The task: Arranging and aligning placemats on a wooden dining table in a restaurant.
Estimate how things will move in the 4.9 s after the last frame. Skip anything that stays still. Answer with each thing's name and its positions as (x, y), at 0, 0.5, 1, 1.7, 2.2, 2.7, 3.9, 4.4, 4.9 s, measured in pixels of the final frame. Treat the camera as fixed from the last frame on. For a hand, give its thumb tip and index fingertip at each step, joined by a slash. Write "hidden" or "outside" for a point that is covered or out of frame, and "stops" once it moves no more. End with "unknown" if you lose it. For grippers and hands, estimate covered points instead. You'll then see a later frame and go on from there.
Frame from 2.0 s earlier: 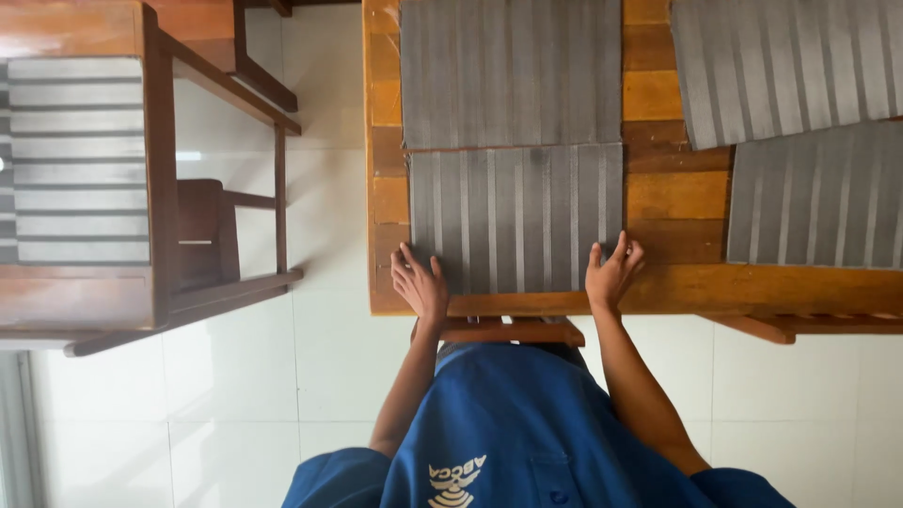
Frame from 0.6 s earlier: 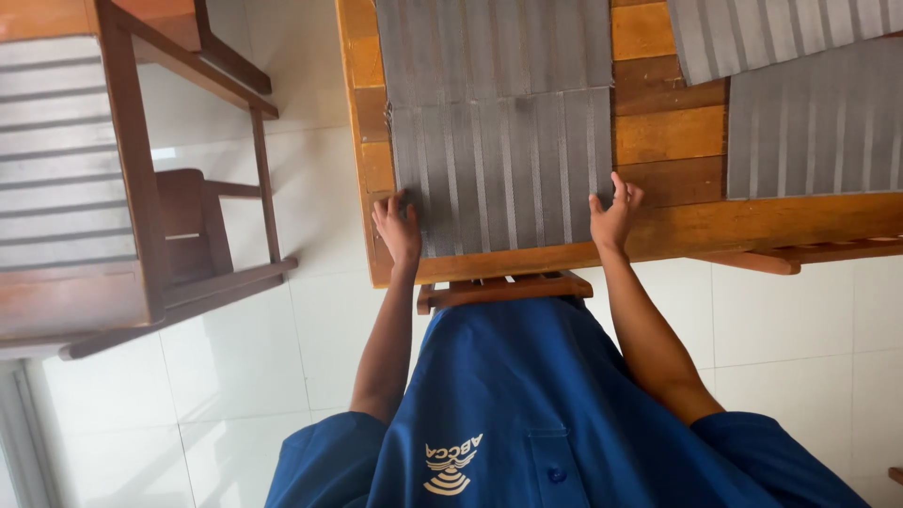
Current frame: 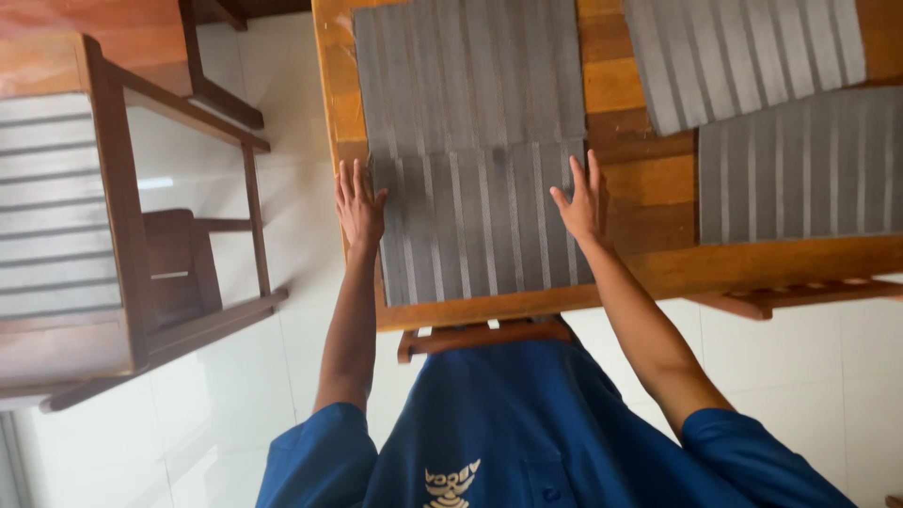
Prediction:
gray striped placemat with a dark spot: (483, 223) (491, 225) (499, 215) (506, 214) (498, 221) stops
gray striped placemat: (470, 76) (468, 77) (474, 67) (484, 65) (484, 82) stops
left hand: (384, 192)/(356, 161) (391, 172)/(369, 152) (394, 166)/(375, 148) (397, 167)/(382, 150) (386, 220)/(364, 209) (420, 277)/(401, 265) (412, 275)/(396, 269) (450, 276)/(435, 270) (501, 266)/(487, 256)
right hand: (554, 187)/(575, 154) (545, 164)/(561, 127) (553, 157)/(567, 121) (561, 157)/(576, 122) (582, 212)/(607, 184) (584, 247)/(612, 229) (578, 257)/(605, 234) (598, 257)/(624, 233) (620, 264)/(651, 243)

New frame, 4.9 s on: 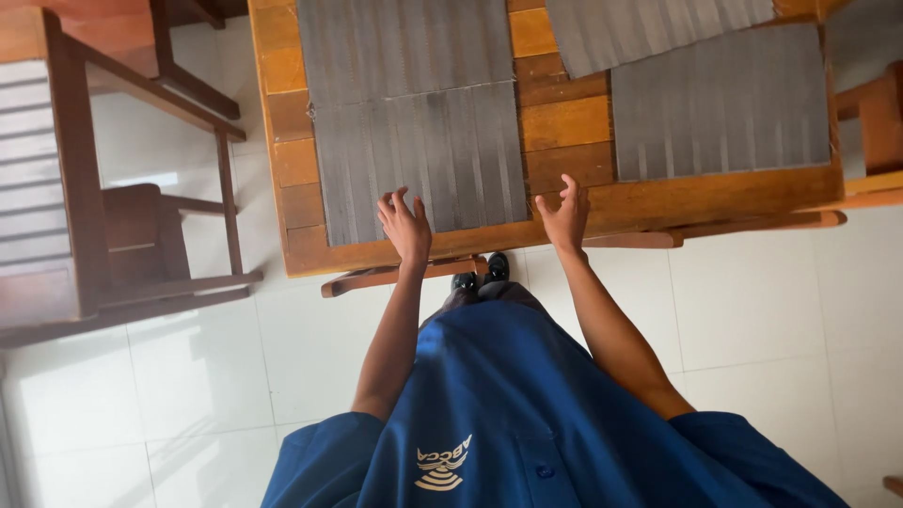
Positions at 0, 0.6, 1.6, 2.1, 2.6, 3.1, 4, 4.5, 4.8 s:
gray striped placemat: (720, 104) (720, 104) (720, 104) (720, 104) (720, 104) (707, 105) (678, 134) stops
gray striped placemat with frayed threads: (656, 20) (656, 20) (656, 20) (656, 20) (656, 20) (656, 20) (656, 20) (656, 20) (611, 7)
left hand: (418, 197)/(404, 188) (474, 196)/(464, 185) (585, 190)/(575, 174) (599, 159)/(583, 143) (626, 155)/(600, 141) (625, 169)/(606, 153) (607, 167)/(597, 154) (586, 96)/(569, 76) (589, 71)/(572, 49)
right hand: (538, 197)/(566, 173) (568, 205)/(595, 185) (701, 194)/(725, 175) (716, 161)/(741, 144) (751, 136)/(772, 117) (776, 148)/(810, 121) (753, 144)/(772, 128) (730, 65)/(754, 40) (734, 21)/outside

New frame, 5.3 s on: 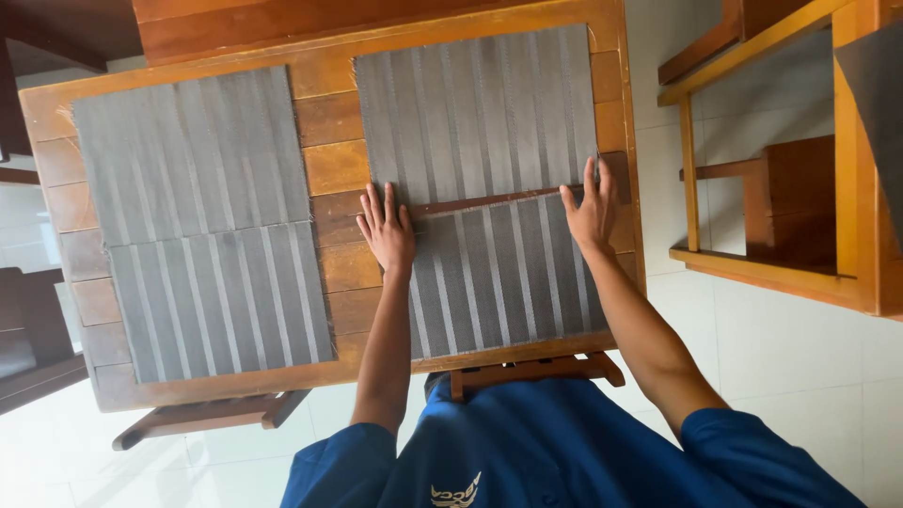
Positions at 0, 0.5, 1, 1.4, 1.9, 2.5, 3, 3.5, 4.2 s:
left hand: (403, 206)/(387, 183) (404, 200)/(389, 176) (404, 202)/(387, 177) (402, 204)/(387, 182) (403, 204)/(387, 182) (407, 207)/(376, 185) (413, 298)/(379, 290) (436, 327)/(411, 307) (430, 311)/(401, 292)
right hand: (560, 187)/(588, 157) (567, 174)/(599, 144) (566, 175)/(600, 145) (567, 177)/(599, 148) (567, 180)/(596, 151) (571, 181)/(601, 151) (575, 265)/(606, 238) (586, 293)/(617, 264) (586, 283)/(617, 256)

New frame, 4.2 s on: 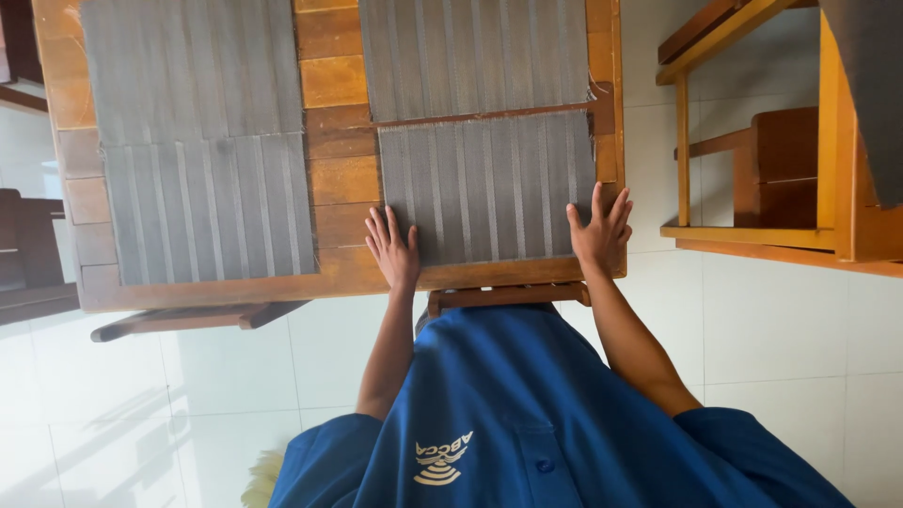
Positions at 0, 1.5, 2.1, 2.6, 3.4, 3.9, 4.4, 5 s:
left hand: (414, 228)/(387, 207) (397, 185)/(368, 164) (398, 137)/(377, 112) (395, 135)/(376, 111) (396, 137)/(379, 113) (393, 164)/(366, 141) (407, 213)/(381, 192) (408, 217)/(384, 198)
right hand: (567, 207)/(599, 182) (569, 157)/(600, 128) (554, 130)/(572, 101) (554, 126)/(582, 91) (555, 126)/(582, 93) (565, 146)/(592, 115) (565, 202)/(598, 170) (567, 203)/(599, 172)

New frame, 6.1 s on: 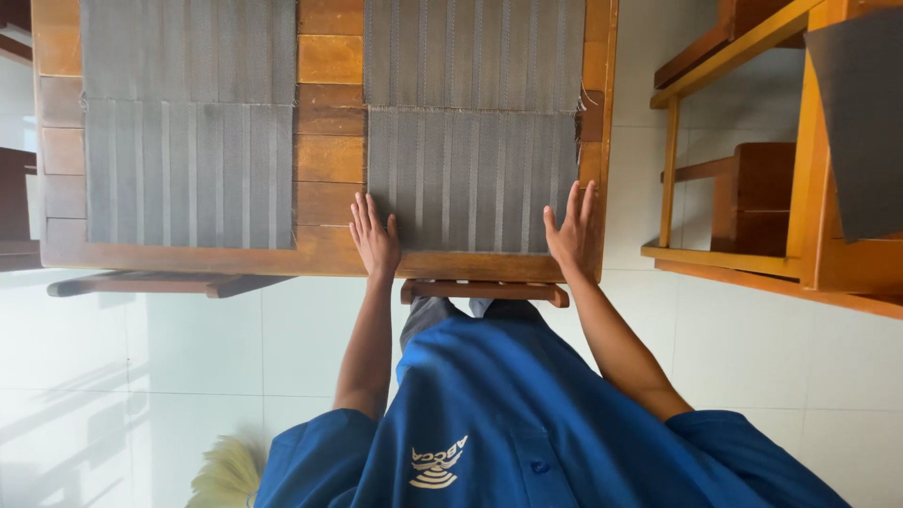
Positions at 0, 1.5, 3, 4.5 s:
left hand: (391, 215)/(366, 193) (485, 321)/(494, 293) outside (798, 406)/(806, 384)
right hand: (546, 206)/(579, 177) (552, 413)/(583, 412) outside (853, 473)/(886, 482)

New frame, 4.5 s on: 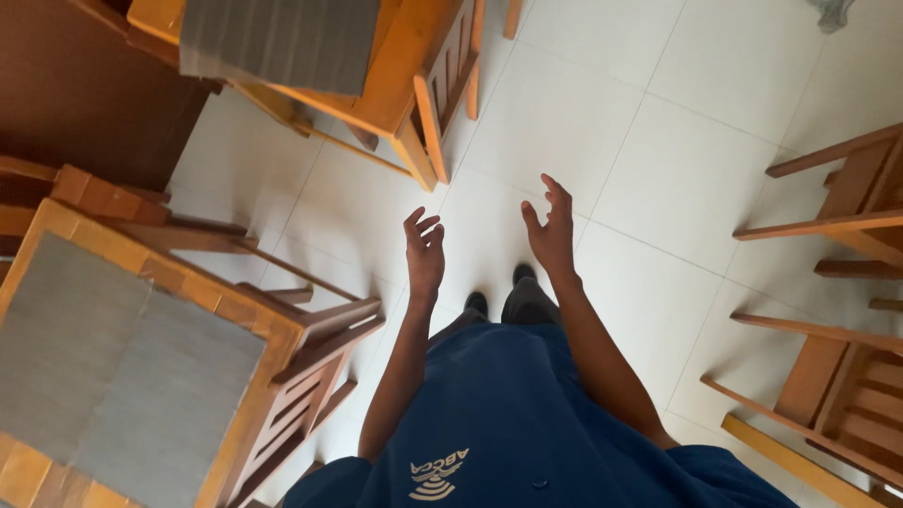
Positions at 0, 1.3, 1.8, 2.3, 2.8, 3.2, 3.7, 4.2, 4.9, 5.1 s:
wooden chair: (423, 99) (423, 99) (423, 99) (460, 99) (470, 116) (494, 124) (534, 140) (575, 169) (595, 159) (595, 159)
left hand: (438, 227)/(423, 209) (437, 85)/(441, 92) (430, 78)/(437, 86) (433, 80)/(437, 87) (485, 104)/(487, 115) (536, 137)/(549, 134) (594, 171)/(588, 174) (628, 217)/(613, 229) (750, 111)/(722, 113) (796, 63)/(776, 65)
right hand: (522, 204)/(544, 175) (481, 19)/(483, 6) outside (467, 11)/(474, 11) (533, 28)/(543, 28) (590, 65)/(599, 66) (644, 102)/(644, 108) (699, 148)/(688, 156) (813, 52)/(789, 59) outside

